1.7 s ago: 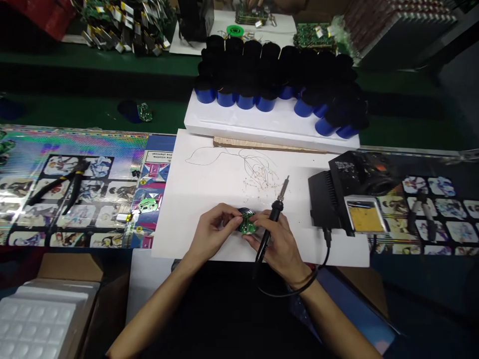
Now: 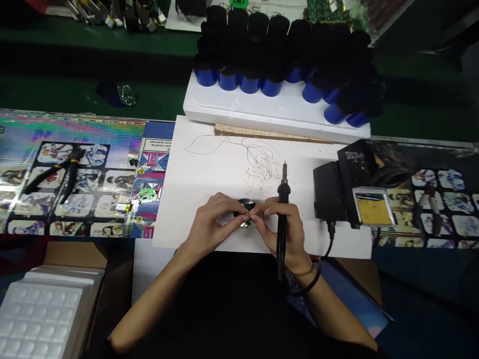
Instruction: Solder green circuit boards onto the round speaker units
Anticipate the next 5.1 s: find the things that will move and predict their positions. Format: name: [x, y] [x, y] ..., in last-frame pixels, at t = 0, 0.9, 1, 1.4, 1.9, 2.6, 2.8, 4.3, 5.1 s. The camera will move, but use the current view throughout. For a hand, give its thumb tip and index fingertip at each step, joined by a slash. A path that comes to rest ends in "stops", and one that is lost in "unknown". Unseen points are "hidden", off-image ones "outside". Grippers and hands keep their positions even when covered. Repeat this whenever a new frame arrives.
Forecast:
black soldering iron: [283, 214] [310, 226] [312, 230] [310, 243] [308, 249] [307, 250] [308, 250] [268, 219] [311, 267]
small green circuit board: [246, 219] [247, 216] [247, 216] [246, 215] [246, 215] [246, 214] [246, 214] [245, 217] [252, 210]
left hand: [250, 217]/[248, 213] [237, 218]/[239, 224] [237, 218]/[239, 224] [236, 216]/[240, 222] [235, 215]/[237, 222] [238, 215]/[238, 222] [238, 216]/[237, 221] [238, 222]/[242, 222] [241, 214]/[242, 220]
right hand: [255, 217]/[266, 215] [331, 230]/[318, 203] [311, 232]/[301, 216] [289, 237]/[290, 228] [283, 244]/[278, 232] [281, 244]/[275, 233] [282, 243]/[276, 232] [247, 229]/[248, 218] [298, 263]/[301, 248]

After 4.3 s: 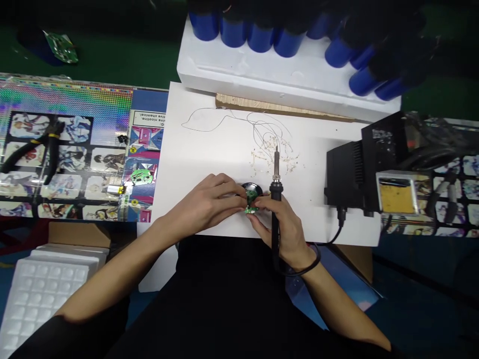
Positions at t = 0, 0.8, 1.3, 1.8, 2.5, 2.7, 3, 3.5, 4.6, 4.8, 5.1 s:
black soldering iron: [276, 204] [326, 258] [307, 273] [353, 232] [286, 201] [289, 202] [335, 237] [304, 259] [320, 264] [340, 235] [329, 185]
small green circuit board: [251, 202] [258, 195] [260, 196] [258, 195] [261, 192] [263, 192] [262, 190] [265, 190] [266, 191] [265, 190] [260, 189]
round blue and black speaker unit: [252, 192] [255, 189] [257, 191] [255, 189] [256, 184] [257, 183] [258, 183] [260, 184] [262, 184] [262, 184] [254, 185]
left hand: [243, 208]/[247, 208] [246, 199]/[247, 205] [245, 199]/[250, 205] [251, 204]/[250, 205] [251, 200]/[255, 198] [254, 199]/[256, 199] [252, 194]/[253, 200] [250, 193]/[252, 201] [250, 192]/[252, 200] [251, 192]/[252, 199] [255, 203]/[254, 198]
right hand: [253, 215]/[255, 204] [310, 252]/[315, 238] [288, 261]/[292, 247] [288, 242]/[304, 226] [261, 204]/[265, 199] [268, 208]/[269, 202] [321, 239]/[333, 219] [286, 248]/[290, 241] [300, 250]/[307, 243] [326, 237]/[337, 210] [301, 184]/[303, 177]

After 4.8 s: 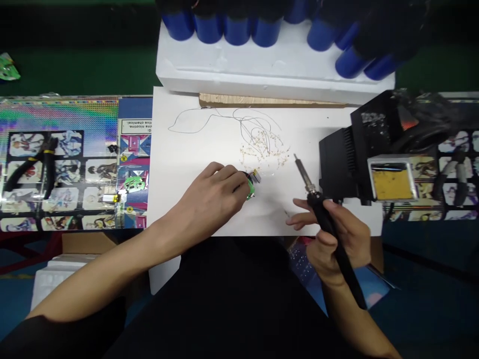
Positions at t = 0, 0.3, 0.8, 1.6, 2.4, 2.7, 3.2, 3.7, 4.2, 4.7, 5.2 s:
black soldering iron: [328, 227] [314, 177] [298, 38] [270, 194] [300, 189] [303, 194] [294, 197] [265, 193] [277, 185] [277, 182] [273, 184]
small green circuit board: [250, 187] [244, 186] [139, 100] [56, 35] stops
round blue and black speaker unit: [246, 182] [239, 183] [148, 107] [52, 55] stops
small green circuit board: [134, 183] [134, 183] [134, 183] [126, 184] [254, 175] [265, 180] [262, 196] [241, 197] [244, 189] stops
round blue and black speaker unit: [266, 28] [266, 28] [266, 28] [239, 185] [236, 203] [236, 196] [240, 187] [238, 184] stops
left hand: [239, 190]/[241, 198] [244, 200]/[243, 196] [166, 125]/[153, 125] [127, 186]/[130, 175] [258, 173]/[233, 174] [244, 184]/[242, 171] [247, 198]/[241, 174] [234, 190]/[235, 182] [237, 188]/[236, 191] [239, 189]/[238, 189] [233, 189]/[232, 192]
right hand: [314, 231]/[323, 202] [287, 178]/[286, 170] [274, 54]/[271, 33] [251, 196]/[247, 197] [243, 195]/[270, 182] [255, 197]/[283, 180] [260, 209]/[275, 193] [247, 206]/[252, 202] [249, 196]/[258, 195] [243, 189]/[262, 186] [243, 199]/[256, 201]

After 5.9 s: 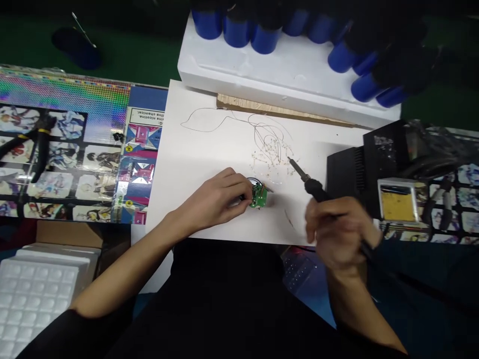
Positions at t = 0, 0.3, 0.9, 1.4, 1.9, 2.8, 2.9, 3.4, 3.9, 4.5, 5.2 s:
black soldering iron: [333, 207] [373, 203] [334, 233] [324, 237] [325, 234] [349, 217] [352, 215] [288, 204] [287, 202] [304, 208] [314, 260]
right hand: [331, 213]/[316, 207] [354, 196]/[364, 183] [305, 226]/[313, 219] [296, 229]/[297, 223] [294, 227]/[297, 221] unknown

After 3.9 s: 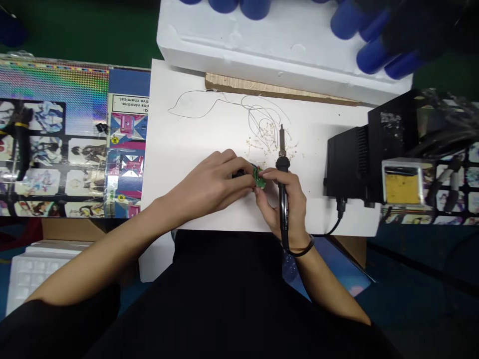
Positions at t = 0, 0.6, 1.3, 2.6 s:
black soldering iron: [284, 189] [301, 195] [311, 247] [317, 257]
right hand: [258, 190]/[264, 176] [284, 192]/[282, 178] [288, 233]/[295, 223] [292, 236]/[293, 229]

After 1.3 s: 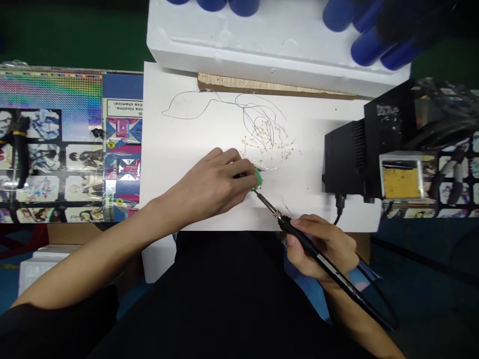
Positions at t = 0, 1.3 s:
black soldering iron: [308, 245] [314, 255]

